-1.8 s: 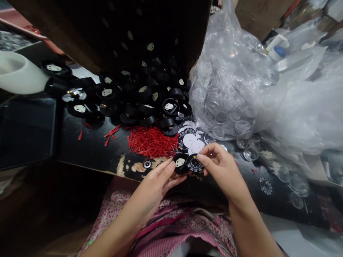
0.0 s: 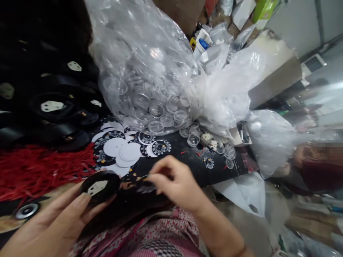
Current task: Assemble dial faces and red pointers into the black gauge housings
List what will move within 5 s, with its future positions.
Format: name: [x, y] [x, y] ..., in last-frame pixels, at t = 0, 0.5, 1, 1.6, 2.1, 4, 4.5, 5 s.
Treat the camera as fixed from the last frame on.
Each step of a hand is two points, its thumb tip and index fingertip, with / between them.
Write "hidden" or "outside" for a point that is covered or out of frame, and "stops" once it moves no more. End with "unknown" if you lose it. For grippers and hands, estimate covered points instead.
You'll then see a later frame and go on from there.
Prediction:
black round gauge housing: hidden [91, 195] [91, 194] [80, 191] [98, 191] [88, 206] [5, 227] [3, 212]
black printed dial face: [146, 185] [167, 166] [159, 199] [110, 184] [98, 195] [90, 208] [10, 227] [8, 210]
right hand: [149, 177]/[154, 175] [170, 172]/[169, 156] [167, 202]/[156, 196] [120, 178]/[110, 164] [109, 181]/[109, 183] [110, 196]/[92, 185] [93, 169]/[98, 170] [78, 190]/[82, 187]

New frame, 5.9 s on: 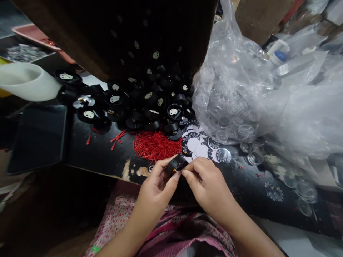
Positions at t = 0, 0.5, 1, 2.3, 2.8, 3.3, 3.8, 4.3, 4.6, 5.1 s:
black round gauge housing: [176, 166] [177, 166] [182, 167] [191, 174] [118, 203] hidden hidden hidden hidden hidden
black round gauge housing: [89, 116] [89, 116] [89, 116] [89, 116] [89, 116] [87, 114] [173, 178] [170, 169] [174, 165] [175, 163]
black printed dial face: hidden hidden hidden hidden hidden hidden hidden [201, 153] [208, 149] [194, 166]
clear plastic gauge cover: hidden hidden hidden [194, 174] [121, 206] hidden hidden hidden hidden hidden
left hand: [178, 171]/[177, 163] [180, 171]/[180, 160] [180, 170]/[180, 159] [196, 177]/[198, 164] [123, 203]/[124, 187] [100, 113]/[86, 100] [173, 174]/[174, 165] [162, 160]/[173, 161] [165, 159]/[177, 154] [166, 156]/[178, 151]
right hand: [184, 171]/[186, 179] [186, 171]/[185, 174] [189, 169]/[187, 172] [196, 153]/[195, 166] [196, 158]/[194, 167] [183, 174]/[183, 182] [186, 161]/[186, 165] [207, 152]/[204, 147] [215, 150]/[208, 146] [197, 159]/[196, 160]

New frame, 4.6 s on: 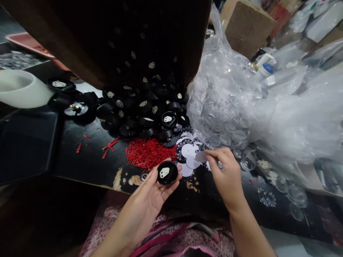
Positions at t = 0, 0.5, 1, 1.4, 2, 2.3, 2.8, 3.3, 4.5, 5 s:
black round gauge housing: [167, 173] [168, 170] [177, 175] [177, 181] [148, 179] [152, 178] [150, 171] [166, 171] [171, 170] [171, 174]
black printed dial face: [201, 156] [187, 173] [180, 178] [178, 182] [150, 180] [154, 179] [151, 171] [169, 171] [173, 170] [175, 174]
red pointer needle: hidden hidden hidden hidden hidden [172, 170] [171, 171] [168, 174] [173, 175] [174, 179]
left hand: [158, 167]/[170, 162] [159, 164]/[171, 159] [174, 175]/[179, 165] [178, 184]/[180, 171] [150, 179]/[152, 171] [152, 178]/[155, 169] [151, 169]/[155, 162] [166, 176]/[167, 163] [171, 173]/[172, 162] [175, 180]/[173, 170]
right hand: [208, 157]/[201, 153] [190, 166]/[189, 168] [182, 171]/[186, 175] [182, 179]/[183, 172] [177, 167]/[178, 169] [175, 170]/[176, 173] [176, 174]/[177, 177] [173, 177]/[173, 181] [178, 176]/[176, 181] [179, 180]/[180, 190]

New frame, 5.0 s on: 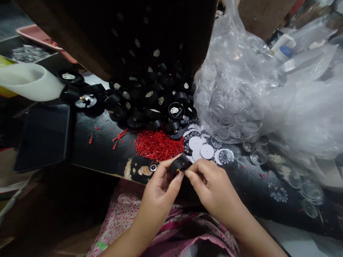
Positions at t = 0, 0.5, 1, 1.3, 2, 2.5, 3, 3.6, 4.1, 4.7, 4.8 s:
black round gauge housing: [180, 165] [181, 164] [182, 164] [187, 163] [188, 168] [190, 173] [84, 197] hidden hidden hidden hidden
black round gauge housing: hidden hidden hidden hidden hidden hidden hidden [101, 118] [121, 145] [167, 165] [172, 168]
black printed dial face: [183, 165] [182, 164] [184, 164] [188, 164] [189, 169] hidden hidden hidden hidden hidden hidden
red pointer needle: [183, 170] [182, 166] [185, 164] [188, 164] hidden hidden hidden hidden hidden hidden hidden
clear plastic gauge cover: hidden hidden hidden [223, 136] [190, 168] [192, 175] hidden hidden hidden hidden hidden
left hand: [183, 171]/[181, 161] [181, 169]/[182, 157] [180, 169]/[180, 158] [182, 168]/[184, 153] [186, 163]/[190, 156] [196, 174]/[198, 162] [98, 196]/[95, 179] [118, 119]/[104, 106] [105, 137]/[123, 132] [157, 157]/[168, 152] [159, 158]/[172, 157]
right hand: [187, 171]/[189, 181] [187, 171]/[188, 176] [190, 168]/[189, 172] [217, 139]/[215, 137] [198, 168]/[187, 154] [196, 152]/[195, 169] [195, 157]/[192, 165] [184, 171]/[184, 180] [179, 176]/[174, 161] [201, 160]/[201, 147] [206, 156]/[209, 143]

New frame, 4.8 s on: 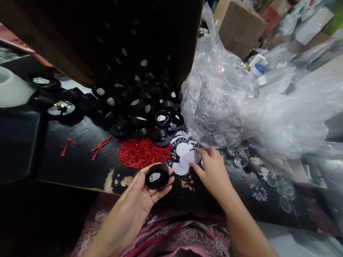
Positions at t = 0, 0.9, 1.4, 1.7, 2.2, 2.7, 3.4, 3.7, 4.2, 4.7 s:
black round gauge housing: [157, 177] [170, 174] [172, 180] [167, 193] [129, 185] [143, 176] [163, 173] [163, 174] [161, 185] [169, 175]
black printed dial face: [193, 157] [173, 175] [172, 181] [167, 198] [131, 184] [144, 176] [165, 173] [166, 174] hidden hidden
red pointer needle: hidden hidden hidden hidden [157, 171] [159, 175] [164, 175] [165, 177] hidden hidden
left hand: [144, 167]/[158, 165] [163, 170]/[169, 161] [172, 181]/[174, 169] [169, 196]/[174, 180] [133, 182]/[136, 173] [145, 177]/[151, 172] [165, 175]/[166, 163] [165, 179]/[165, 173] [163, 190]/[164, 176] [167, 180]/[169, 165]
right hand: [193, 163]/[196, 149] [181, 169]/[176, 168] [176, 176]/[181, 172] [180, 193]/[173, 182] [160, 172]/[161, 173] [163, 177]/[161, 177] [169, 176]/[169, 182] [171, 179]/[171, 186] [170, 187]/[174, 199] [174, 176]/[173, 180]

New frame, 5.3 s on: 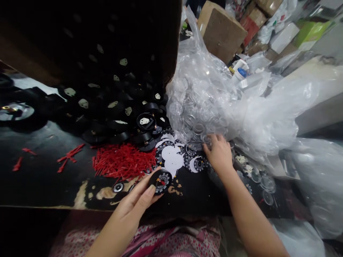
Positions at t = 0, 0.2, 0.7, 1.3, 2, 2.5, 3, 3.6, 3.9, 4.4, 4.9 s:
black round gauge housing: [160, 181] [163, 179] [164, 187] [106, 229] hidden hidden hidden hidden hidden hidden hidden
black round gauge housing: hidden hidden hidden hidden [84, 133] [152, 176] [141, 182] [136, 182] [146, 178] [157, 185] [157, 187]
black printed dial face: hidden hidden hidden hidden hidden hidden [175, 163] [165, 173] [170, 177] [159, 185] [160, 190]
clear plastic gauge cover: [208, 141] [208, 143] [164, 187] [110, 233] hidden hidden hidden hidden hidden hidden hidden
left hand: [153, 182]/[156, 168] [155, 176]/[164, 170] [164, 184]/[166, 169] [104, 222]/[113, 204] [95, 134]/[88, 119] [143, 184]/[149, 167] [134, 180]/[143, 171] [123, 175]/[139, 168] [139, 177]/[148, 169] [152, 186]/[157, 172] [158, 187]/[161, 175]
right hand: [207, 142]/[208, 136] [204, 145]/[200, 139] [169, 171]/[165, 171] [164, 169]/[161, 181] [151, 189]/[151, 200] [151, 177]/[156, 177] [175, 166]/[176, 157] [171, 176]/[166, 169] [175, 174]/[167, 168] [165, 178]/[164, 179] [165, 180]/[165, 179]

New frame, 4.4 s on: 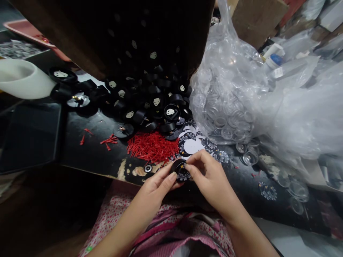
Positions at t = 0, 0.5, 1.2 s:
black round gauge housing: [181, 171] [181, 173] [150, 165]
black printed dial face: [183, 171] [183, 176] [151, 165]
left hand: [176, 171]/[180, 159] [182, 173]/[184, 163] [153, 165]/[153, 159]
right hand: [188, 165]/[188, 166] [188, 168]/[188, 167] [176, 155]/[177, 156]

